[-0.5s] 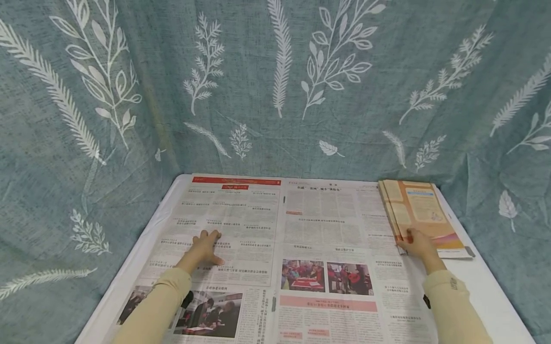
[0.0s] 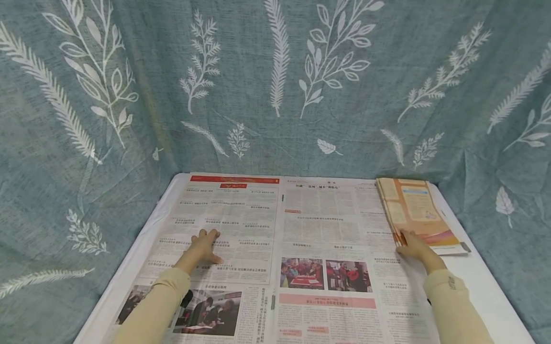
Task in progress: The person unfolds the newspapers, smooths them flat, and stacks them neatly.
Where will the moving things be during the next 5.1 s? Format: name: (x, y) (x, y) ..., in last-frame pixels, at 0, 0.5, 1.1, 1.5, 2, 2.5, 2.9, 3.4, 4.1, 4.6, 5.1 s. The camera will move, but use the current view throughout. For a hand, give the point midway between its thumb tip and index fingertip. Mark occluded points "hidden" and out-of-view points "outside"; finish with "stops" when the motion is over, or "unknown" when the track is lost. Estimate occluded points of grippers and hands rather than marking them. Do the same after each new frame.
newspaper with orange back page and red masthead: (418, 213) (416, 215) (411, 211) (410, 212) (420, 214) (419, 215) (395, 209) (359, 206) (320, 218) (310, 225) (309, 223)
right hand: (385, 237) (388, 236) (388, 223) (386, 226) (394, 235) (392, 233) (365, 218) (334, 215) (285, 235) (272, 254) (271, 254)

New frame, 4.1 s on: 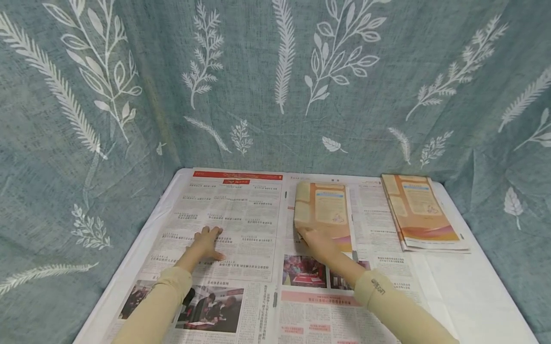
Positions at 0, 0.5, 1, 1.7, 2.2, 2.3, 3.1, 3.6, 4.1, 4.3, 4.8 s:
newspaper with orange back page and red masthead: (324, 216) (313, 222) stops
left hand: (214, 242) (214, 242) (215, 242) (258, 240) (289, 246) (291, 248) (294, 244) (288, 241) (289, 238) (288, 235) (285, 232)
right hand: (288, 232) (274, 251) (273, 250) (312, 227) (329, 227) (331, 228) (337, 227) (338, 228) (338, 231) (338, 231) (331, 232)

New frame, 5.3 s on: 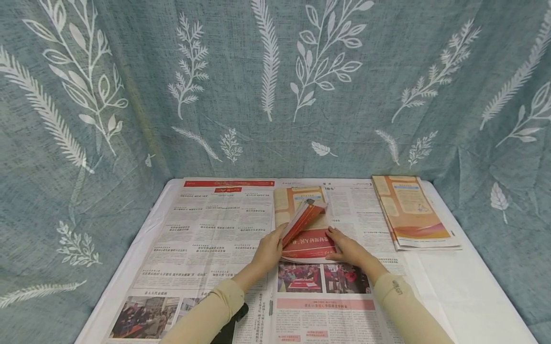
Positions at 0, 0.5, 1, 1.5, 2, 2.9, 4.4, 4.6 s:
newspaper with orange back page and red masthead: (304, 223) (300, 219) (288, 220) (283, 221) (289, 222) (292, 223) stops
left hand: (274, 229) (265, 218) (268, 227) (271, 248) (254, 246) (248, 245) (236, 245) (226, 244)
right hand: (313, 241) (316, 240) (317, 240) (319, 240) (322, 242) (326, 247) (337, 231) (339, 231)

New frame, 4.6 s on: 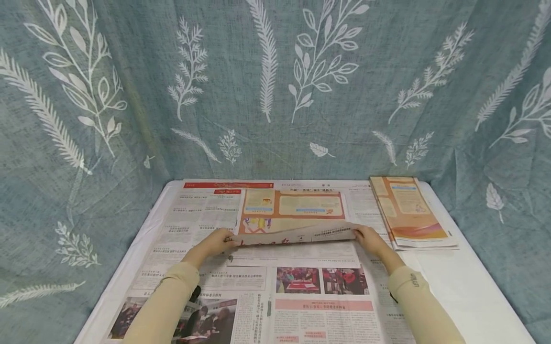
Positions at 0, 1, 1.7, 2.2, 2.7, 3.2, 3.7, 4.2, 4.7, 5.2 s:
newspaper with orange back page and red masthead: (293, 226) (297, 236) (300, 244) (302, 248) (302, 249) (303, 250) (304, 253) (309, 257) stops
left hand: (226, 244) (238, 231) (236, 225) (239, 233) (237, 228) (238, 219) (240, 217) (238, 213) (247, 214) (264, 246)
right hand: (338, 230) (341, 226) (341, 231) (347, 229) (341, 230) (343, 226) (346, 221) (349, 219) (349, 215) (337, 222)

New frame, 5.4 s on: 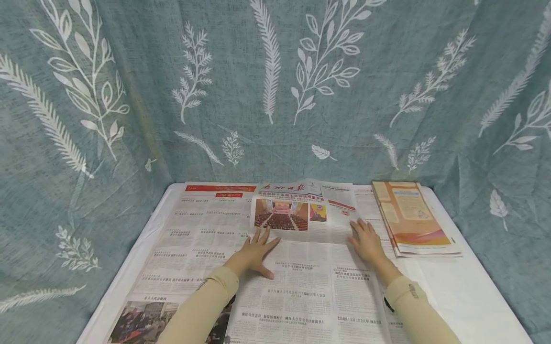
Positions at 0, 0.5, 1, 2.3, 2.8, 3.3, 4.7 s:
left hand: (266, 254) (269, 260) (269, 263) (269, 263) (269, 263) (298, 267) (351, 252)
right hand: (336, 228) (338, 233) (339, 233) (350, 242) (350, 242) (351, 241) (355, 241)

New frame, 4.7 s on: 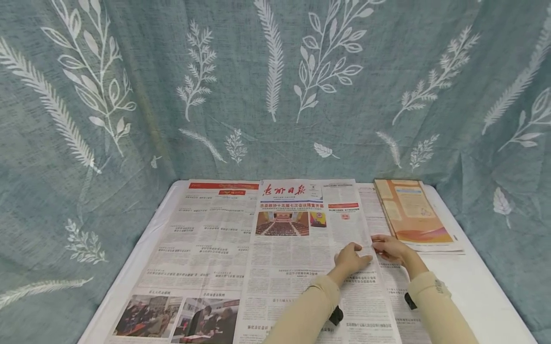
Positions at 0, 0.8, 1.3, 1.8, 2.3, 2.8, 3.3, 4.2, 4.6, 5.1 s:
left hand: (353, 250) (357, 254) (357, 257) (351, 258) (352, 260) (350, 256) (340, 252) (320, 249) (309, 249) (294, 247)

